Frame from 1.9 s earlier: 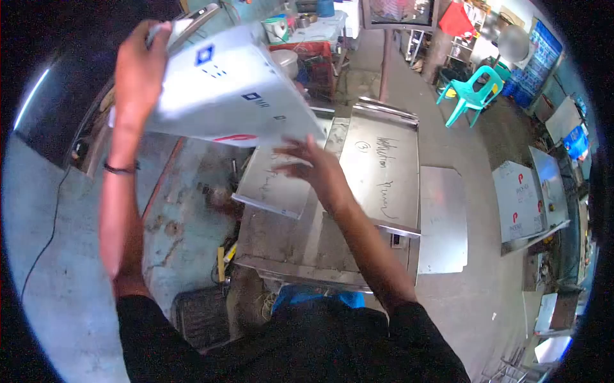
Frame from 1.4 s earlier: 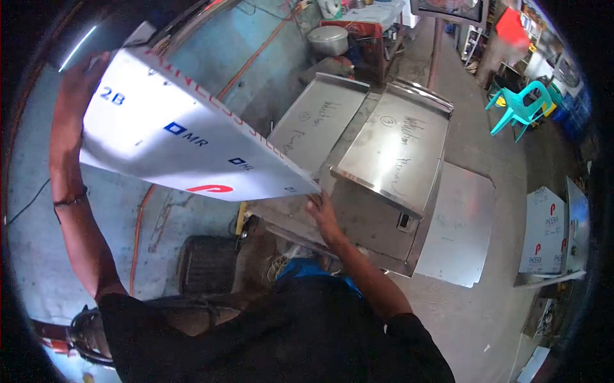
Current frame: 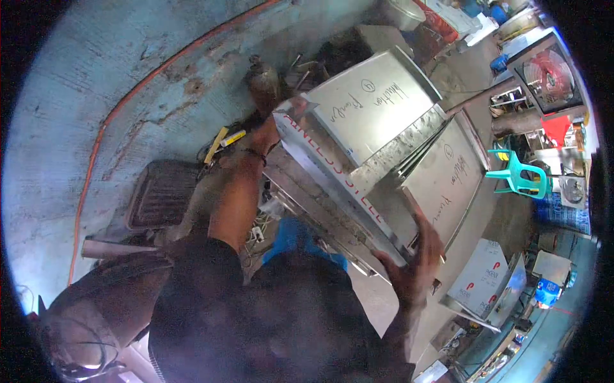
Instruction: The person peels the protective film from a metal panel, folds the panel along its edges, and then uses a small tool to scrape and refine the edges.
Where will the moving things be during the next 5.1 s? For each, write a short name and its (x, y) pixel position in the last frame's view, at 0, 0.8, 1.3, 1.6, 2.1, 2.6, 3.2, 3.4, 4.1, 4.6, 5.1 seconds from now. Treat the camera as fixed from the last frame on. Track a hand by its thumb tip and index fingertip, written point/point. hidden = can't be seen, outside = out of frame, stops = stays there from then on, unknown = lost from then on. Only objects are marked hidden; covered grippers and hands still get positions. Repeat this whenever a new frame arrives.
film-covered stainless steel panel: (341, 187) (346, 183) (346, 182) (344, 181) (343, 182) (343, 180) (342, 180) (342, 178) (350, 181) (355, 189) (368, 194)
small pointed metal scraper: hidden (290, 124) (298, 123) (287, 109) (287, 121) (287, 108) (285, 116) (290, 119) (320, 154) (347, 181) (352, 159)
left hand: (298, 105)/(302, 111) (291, 120)/(288, 121) (297, 117)/(289, 123) (296, 120)/(287, 125) (300, 127)/(290, 135) (289, 118)/(285, 126) (292, 118)/(277, 115) (292, 117)/(281, 118) (321, 155)/(312, 156) (351, 179)/(338, 175) (357, 162)/(349, 166)
right hand: (379, 252)/(427, 220) (378, 230)/(397, 216) (376, 231)/(399, 218) (377, 231)/(399, 220) (378, 232)/(400, 220) (378, 233)/(398, 226) (379, 231)/(399, 221) (379, 229)/(399, 218) (380, 229)/(400, 219) (382, 228)/(399, 217) (383, 230)/(403, 212)

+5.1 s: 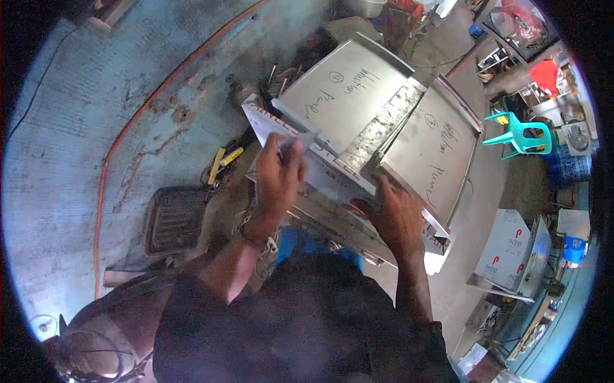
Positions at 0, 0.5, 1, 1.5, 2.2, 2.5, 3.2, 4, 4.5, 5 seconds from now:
film-covered stainless steel panel: (336, 174) (344, 191) (350, 183) (345, 181) (351, 185) (350, 184) (357, 186) (372, 195) (377, 199) (381, 203)
small pointed metal scraper: (299, 141) (312, 124) (302, 121) (316, 150) (345, 164) (358, 175) (398, 204) (416, 219) (418, 211) (427, 228)
left hand: (303, 142)/(301, 149) (313, 121)/(306, 124) (310, 119)/(309, 121) (331, 151)/(325, 152) (356, 166)/(348, 170) (365, 178)/(355, 176) (405, 207)/(394, 205) (419, 221)/(410, 219) (423, 218)/(413, 215) (431, 232)/(421, 229)
right hand: (359, 207)/(377, 185) (373, 230)/(397, 183) (410, 230)/(435, 227) (403, 227)/(435, 227) (406, 228)/(431, 217) (406, 225)/(429, 215) (404, 224)/(425, 216) (421, 246)/(429, 211) (431, 246)/(432, 211) (435, 247)/(432, 211)

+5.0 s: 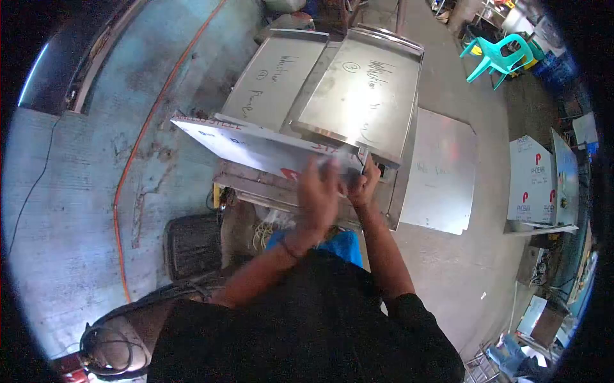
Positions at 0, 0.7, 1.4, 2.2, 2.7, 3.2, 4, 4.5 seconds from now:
film-covered stainless steel panel: (273, 153) (270, 154) (261, 153) (209, 145) (146, 131) (207, 111) (215, 111) (221, 101)
small pointed metal scraper: (332, 158) (319, 150) (177, 149) (193, 130) (131, 99) (122, 62) (134, 67) (130, 81)
left hand: (334, 160)/(330, 163) (320, 151)/(319, 155) (178, 152)/(182, 148) (196, 137)/(193, 136) (130, 103)/(137, 103) (124, 71)/(123, 81) (128, 78)/(137, 78) (127, 79)/(142, 81)
right hand: (360, 178)/(356, 144) (360, 177)/(357, 146) (350, 181)/(373, 158) (183, 142)/(189, 124) (144, 125)/(154, 118) (232, 130)/(263, 110) (241, 108)/(284, 45) (265, 106)/(318, 55)

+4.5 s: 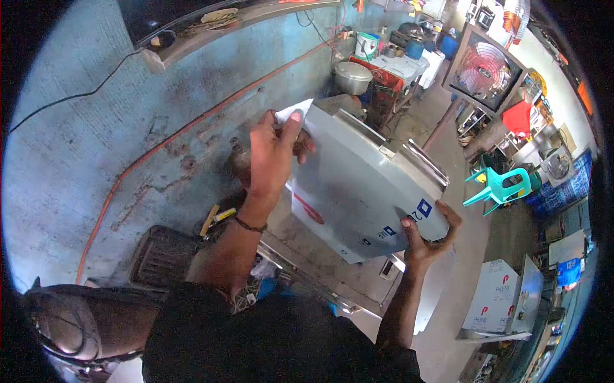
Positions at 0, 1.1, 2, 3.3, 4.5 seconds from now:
film-covered stainless steel panel: (357, 191) (354, 187) (356, 186) (366, 184) (372, 187)
small pointed metal scraper: (295, 111) (289, 105) (306, 113) (340, 140) (371, 162)
left hand: (300, 111)/(300, 120) (293, 106)/(289, 122) (308, 119)/(295, 127) (343, 139)/(336, 150) (372, 165)/(362, 170)
right hand: (397, 220)/(438, 205) (397, 226)/(438, 212) (400, 222)/(440, 209) (405, 217)/(442, 206) (387, 226)/(396, 219)

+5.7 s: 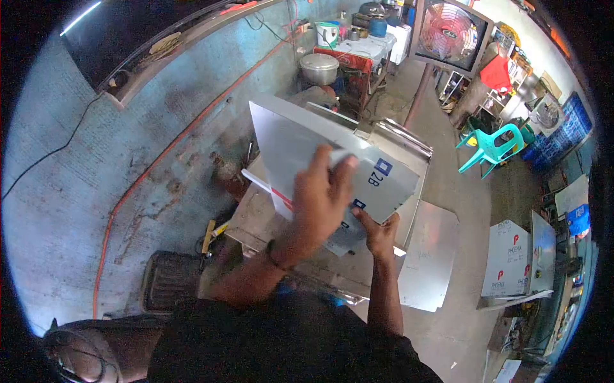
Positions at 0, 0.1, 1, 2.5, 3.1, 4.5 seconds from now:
film-covered stainless steel panel: (324, 168) (335, 174) (315, 172) (320, 177) (328, 168) (336, 215)
small pointed metal scraper: (343, 155) (331, 138) (375, 175) (411, 200) (220, 138) (245, 137)
left hand: (352, 158)/(343, 167) (339, 139)/(333, 149) (381, 179)/(368, 185) (410, 203)/(396, 199) (214, 140)/(224, 140) (245, 138)/(243, 144)
right hand: (354, 211)/(360, 202) (353, 212)/(358, 204) (353, 212)/(354, 207) (368, 201)/(359, 204) (360, 205)/(373, 194) (408, 242)/(444, 212)

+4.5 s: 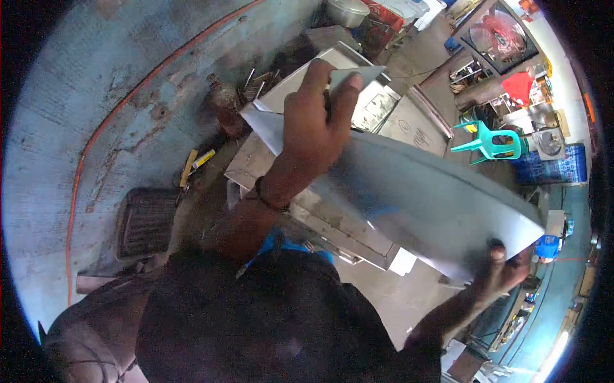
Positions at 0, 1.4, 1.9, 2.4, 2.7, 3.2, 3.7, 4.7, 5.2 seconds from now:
film-covered stainless steel panel: (408, 196) (355, 183) (345, 171) (344, 171) (344, 171) (346, 170) (354, 171) (366, 183) (363, 186)
small pointed metal scraper: (351, 78) (297, 106) (298, 99) (296, 94) (295, 94) (321, 121) (348, 152) (351, 130) (363, 130)
left hand: (356, 80)/(340, 85) (308, 107)/(303, 112) (299, 100)/(295, 107) (299, 94)/(292, 102) (299, 93)/(294, 99) (329, 122)/(315, 125) (348, 145)/(335, 143) (353, 132)/(347, 135) (367, 131)/(359, 132)
right hand: (487, 253)/(506, 230) (384, 211)/(403, 204) (387, 206)/(404, 205) (386, 207)/(404, 206) (386, 206)/(404, 205) (387, 204)/(405, 205) (386, 204)/(405, 204) (392, 205)/(413, 193) (411, 243)/(430, 236)

